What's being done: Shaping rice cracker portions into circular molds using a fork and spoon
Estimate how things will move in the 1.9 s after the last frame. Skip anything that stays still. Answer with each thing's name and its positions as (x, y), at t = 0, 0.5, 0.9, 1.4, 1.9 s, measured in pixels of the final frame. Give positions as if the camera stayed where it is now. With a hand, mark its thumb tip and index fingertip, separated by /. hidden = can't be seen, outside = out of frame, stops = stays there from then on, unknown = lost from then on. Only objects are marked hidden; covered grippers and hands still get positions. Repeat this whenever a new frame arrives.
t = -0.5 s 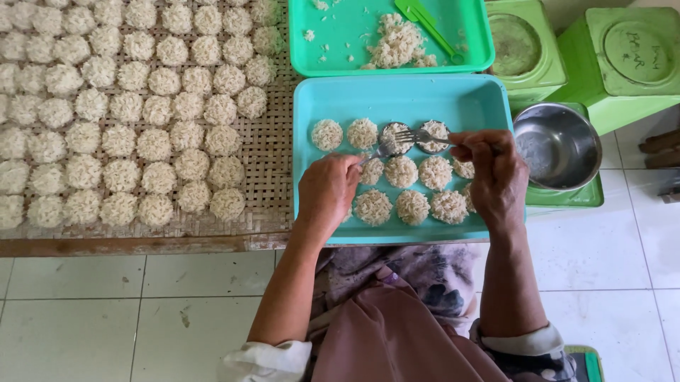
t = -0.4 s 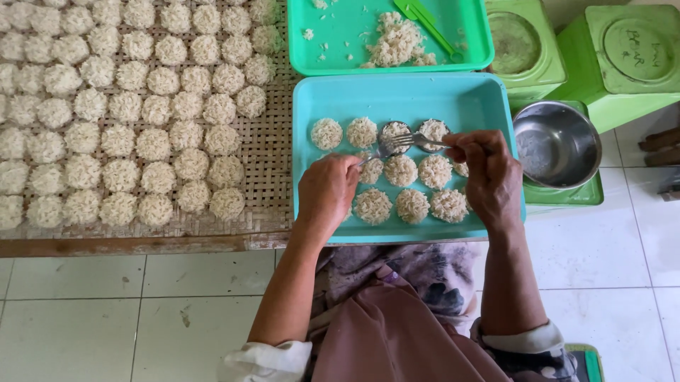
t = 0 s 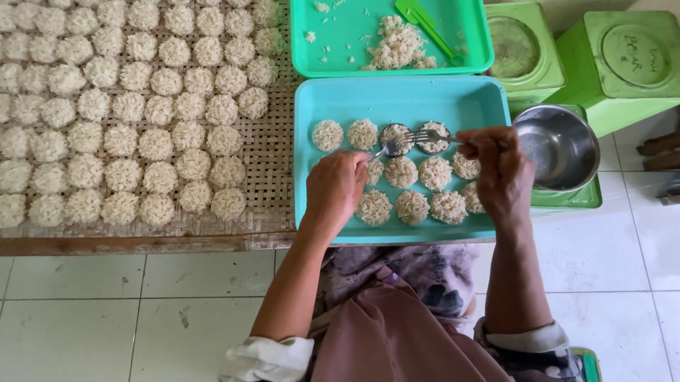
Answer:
metal fork: (438, 136) (453, 54) (414, 42) (438, 34) (487, 115)
small metal spoon: (385, 150) (373, 76) (371, 65) (385, 36) (424, 129)
left hand: (363, 165)/(367, 161) (352, 96)/(356, 93) (353, 76)/(353, 87) (365, 57)/(370, 54) (398, 145)/(402, 140)
right hand: (482, 132)/(467, 138) (512, 50)/(494, 49) (432, 30)/(424, 36) (500, 27)/(493, 26) (550, 106)/(526, 114)

